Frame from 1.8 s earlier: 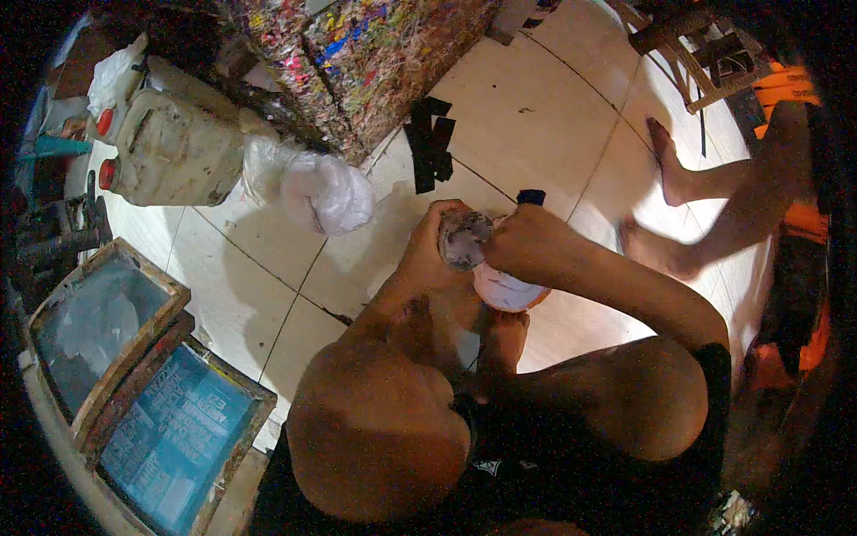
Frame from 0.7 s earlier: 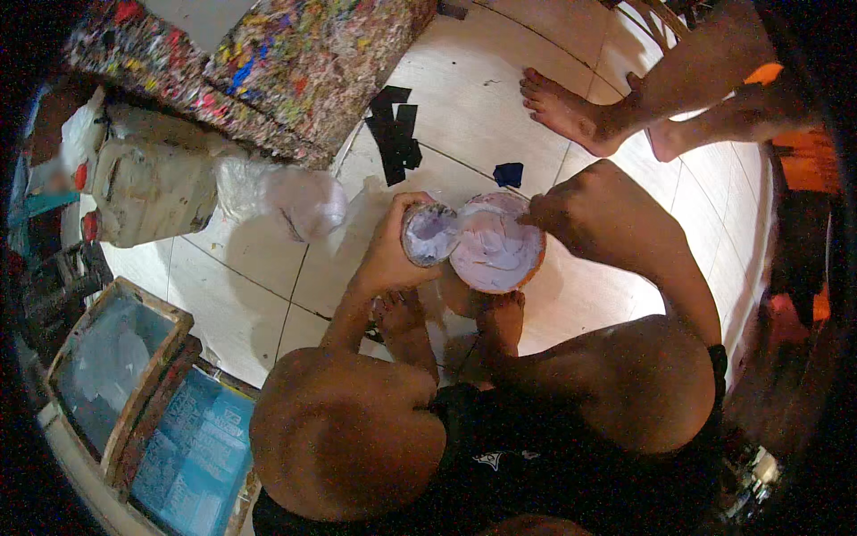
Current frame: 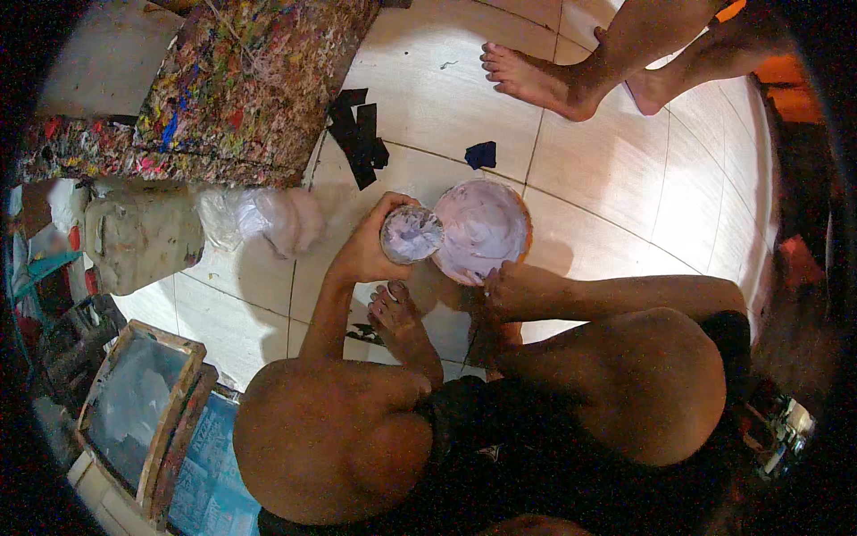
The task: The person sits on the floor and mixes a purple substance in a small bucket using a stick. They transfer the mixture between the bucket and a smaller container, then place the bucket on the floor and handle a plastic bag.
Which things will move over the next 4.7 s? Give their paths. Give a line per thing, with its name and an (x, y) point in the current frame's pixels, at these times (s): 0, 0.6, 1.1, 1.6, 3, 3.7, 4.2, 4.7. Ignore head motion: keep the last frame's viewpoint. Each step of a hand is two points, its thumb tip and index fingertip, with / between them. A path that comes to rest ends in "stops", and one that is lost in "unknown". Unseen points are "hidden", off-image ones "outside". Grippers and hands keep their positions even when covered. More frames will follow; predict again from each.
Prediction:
small clear jar: (408, 237) (412, 243) (414, 244) (418, 247) (417, 245) (406, 227) stops
metal mixing spoon: (485, 265) (502, 219) (522, 232) (496, 198) (451, 264) (507, 224) (435, 210) (435, 215)
clear plastic funnel: (412, 232) (416, 238) (417, 240) (422, 241) (422, 242) (409, 221) (413, 214) (411, 214)
left hand: (413, 268)/(414, 206) (416, 273)/(418, 212) (419, 273)/(417, 213) (418, 277)/(426, 211) (411, 270)/(425, 210) (418, 249)/(405, 192) (435, 245)/(406, 184) (430, 240)/(398, 186)
right hand: (498, 301)/(499, 292) (533, 229)/(522, 222) (539, 238)/(539, 234) (519, 192)/(522, 189) (455, 273)/(459, 292) (545, 235)/(548, 263) (455, 227)/(452, 218) (469, 222)/(458, 212)

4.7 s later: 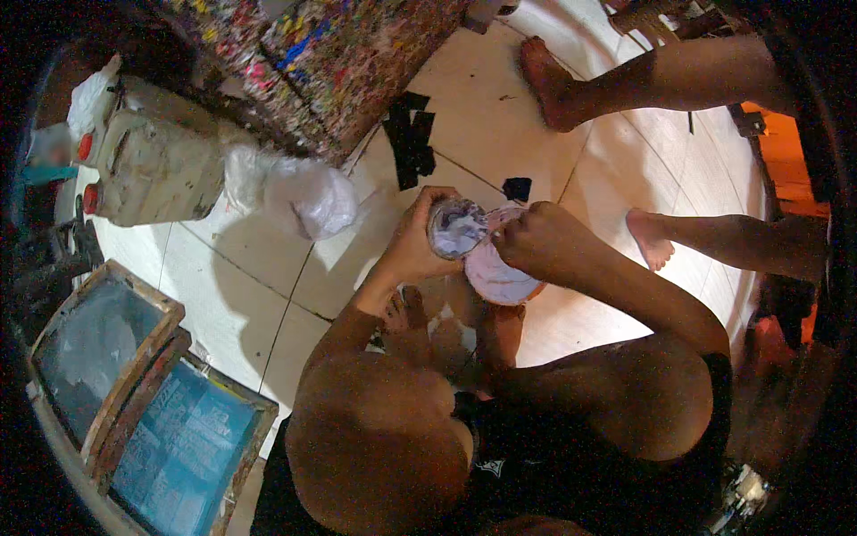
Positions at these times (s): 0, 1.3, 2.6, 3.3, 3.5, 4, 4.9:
small clear jar: (454, 232) (457, 238) (457, 236) (441, 237) (436, 237) (385, 242) (374, 285)
metal mixing spoon: (487, 233) (531, 244) (490, 261) (492, 274) (505, 300) (508, 300) (505, 317)
clear plastic funnel: (458, 226) (461, 235) (460, 233) (444, 233) (440, 233) (389, 238) (377, 282)
left hand: (469, 255)/(453, 197) (448, 267)/(474, 219) (445, 264)/(473, 223) (436, 267)/(460, 221) (432, 268)/(459, 218) (395, 265)/(399, 208) (389, 304)/(383, 253)
right hand: (517, 247)/(510, 235) (556, 245)/(547, 239) (512, 275)/(507, 270) (515, 287)/(509, 276) (527, 317)/(518, 304) (533, 316)/(526, 305) (538, 330)/(528, 312)

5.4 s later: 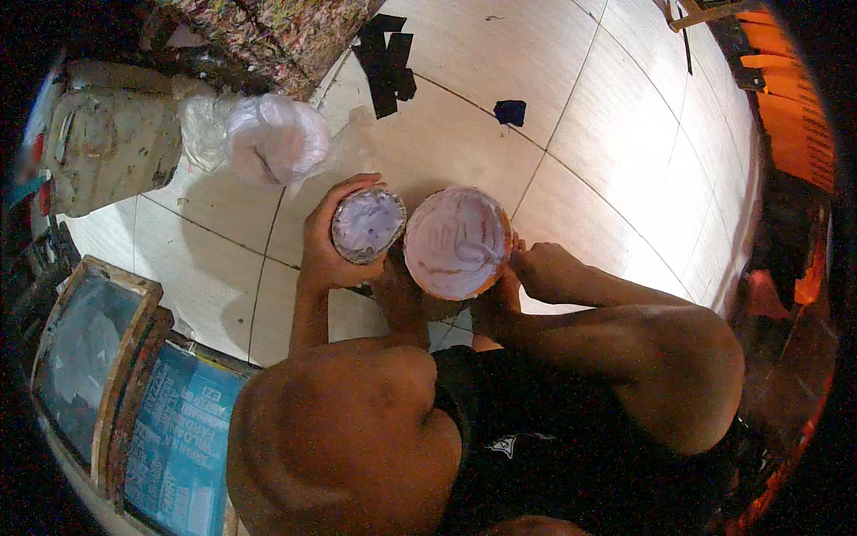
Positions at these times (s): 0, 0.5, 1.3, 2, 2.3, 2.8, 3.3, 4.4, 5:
small clear jar: (366, 226) (378, 225) (373, 221) (395, 181) (399, 181) (401, 183) (395, 178) (392, 183) (392, 186)
metal mixing spoon: (501, 252) (448, 293) (470, 243) (421, 183) (427, 185) (438, 173) (484, 173) (491, 204) (504, 187)
clear plastic funnel: (368, 222) (381, 221) (375, 216) (397, 176) (401, 176) (402, 177) (397, 172) (395, 177) (394, 180)
left hand: (382, 247)/(373, 184) (392, 243)/(385, 181) (392, 240)/(378, 178) (431, 209)/(387, 138) (432, 208)/(392, 139) (422, 208)/(391, 140) (419, 203)/(386, 136) (413, 207)/(385, 143) (409, 210)/(397, 141)
right hand: (521, 272)/(514, 252) (451, 303)/(465, 318) (495, 264)/(506, 284) (473, 199)/(459, 181) (483, 195)/(472, 181) (493, 197)/(478, 180) (546, 194)/(540, 178) (526, 223)/(521, 218) (528, 196)/(517, 185)

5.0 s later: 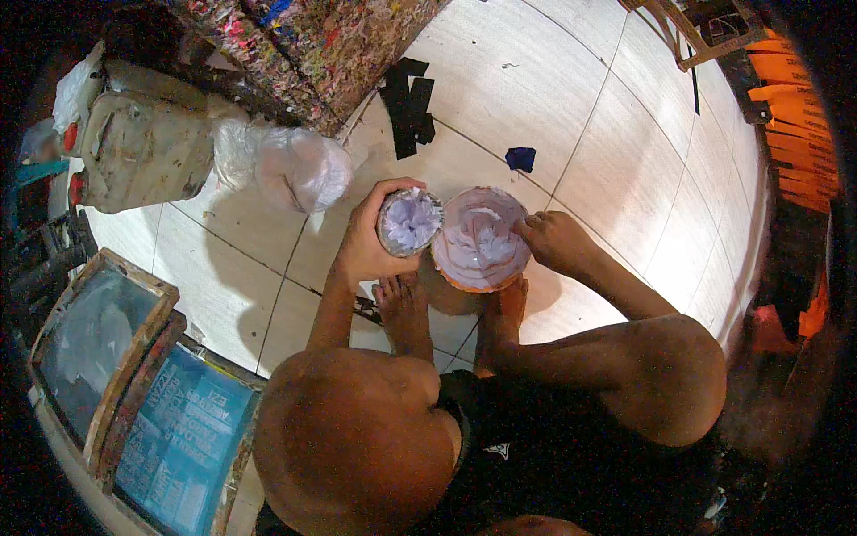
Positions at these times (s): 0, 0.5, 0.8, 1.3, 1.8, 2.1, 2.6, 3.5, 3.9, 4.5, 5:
small clear jar: (407, 225) (416, 238) (415, 236) (419, 235) (422, 236) (421, 235) (417, 235) (419, 221) (425, 219) (430, 218) (433, 222)
metal mixing spoon: (509, 229) (499, 254) (500, 257) (513, 229) (514, 266) (492, 265) (451, 262) (499, 225) (461, 222) (505, 203) (511, 265)
clear plastic funnel: (410, 220) (419, 235) (419, 233) (422, 231) (426, 233) (425, 232) (421, 232) (423, 217) (428, 215) (433, 214) (436, 219)
left hand: (421, 248)/(414, 186) (415, 269)/(432, 210) (418, 267)/(431, 209) (419, 265)/(433, 206) (419, 264)/(439, 207) (416, 264)/(439, 209) (408, 265)/(431, 206) (434, 249)/(430, 189) (444, 247)/(430, 184) (441, 246)/(441, 185) (440, 251)/(446, 193)
right hand: (531, 238)/(522, 227) (524, 264)/(514, 253) (526, 268)/(521, 261) (534, 238)/(526, 226) (524, 295)/(528, 275) (490, 297)/(499, 291) (452, 261)/(451, 289) (538, 238)/(541, 257) (502, 243)/(489, 228) (557, 226)/(556, 218) (529, 273)/(518, 262)

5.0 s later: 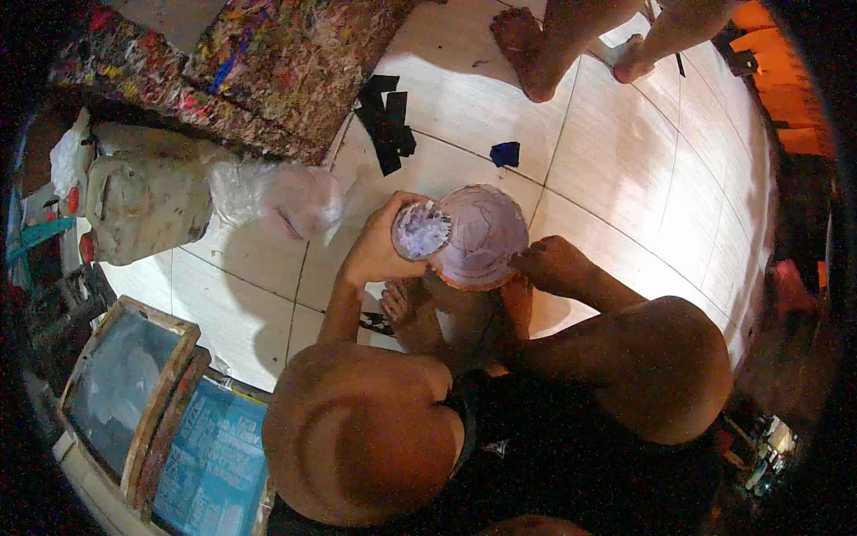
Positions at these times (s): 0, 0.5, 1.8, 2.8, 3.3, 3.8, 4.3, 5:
small clear jar: (419, 233) (416, 237) (401, 225) (408, 225) (386, 230) (381, 242) (380, 253) (361, 251)
metal mixing spoon: (509, 261) (499, 276) (516, 217) (443, 216) (522, 206) stops
clear plastic funnel: (422, 229) (419, 233) (403, 221) (410, 219) (387, 225) (382, 239) (379, 249) (362, 247)
left hand: (431, 260)/(427, 202) (427, 263)/(425, 205) (417, 246)/(405, 190) (432, 242)/(404, 190) (413, 242)/(377, 197) (413, 266)/(371, 212) (400, 272)/(360, 220) (389, 266)/(348, 220)
right hand: (529, 266)/(516, 257) (504, 283)/(501, 281) (551, 234)/(555, 251) (483, 232)/(471, 225) (526, 212)/(531, 200) (219, 216)/(222, 206) (203, 81)/(209, 70) (352, 219)/(347, 172)

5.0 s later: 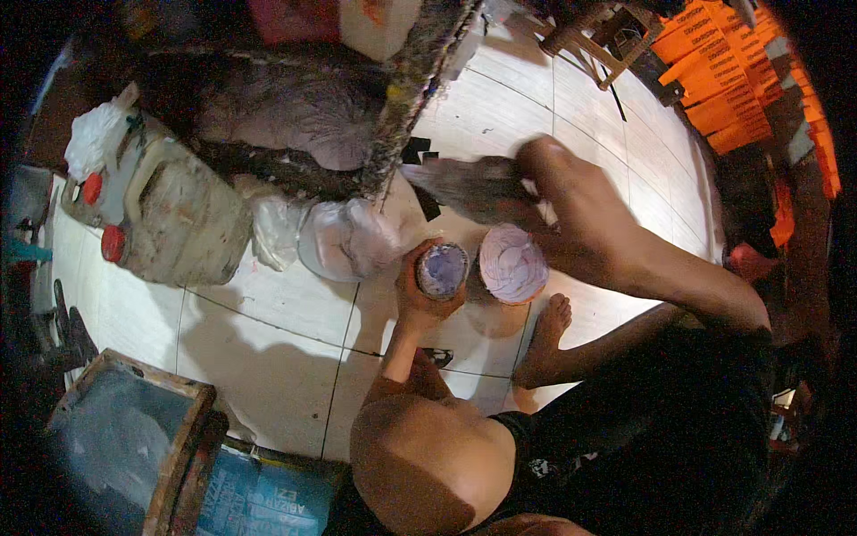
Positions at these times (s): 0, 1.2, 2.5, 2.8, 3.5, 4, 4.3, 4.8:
small clear jar: (441, 272) (431, 232) (356, 225) (296, 217) hidden hidden hidden hidden
dark wooden squeegee: (475, 188) (532, 251) stops
clear plastic funnel: (442, 268) (431, 234) (391, 236) (387, 234) (421, 221) (420, 224) (416, 226) hidden
plastic bag of pale purple ink: (348, 239) (348, 239) (348, 239) (348, 239) (348, 239) (348, 239) (348, 239) (412, 237)
left hand: (464, 284)/(431, 244) (455, 248)/(417, 198) (372, 230)/(312, 209) (317, 212)/(268, 199) unknown
right hand: (518, 202)/(524, 170) (461, 244)/(449, 229) (384, 257)/(418, 187) (393, 252)/(428, 184) (404, 230)/(441, 169) (401, 242)/(433, 175) (410, 234)/(437, 170) (416, 187)/(414, 178)

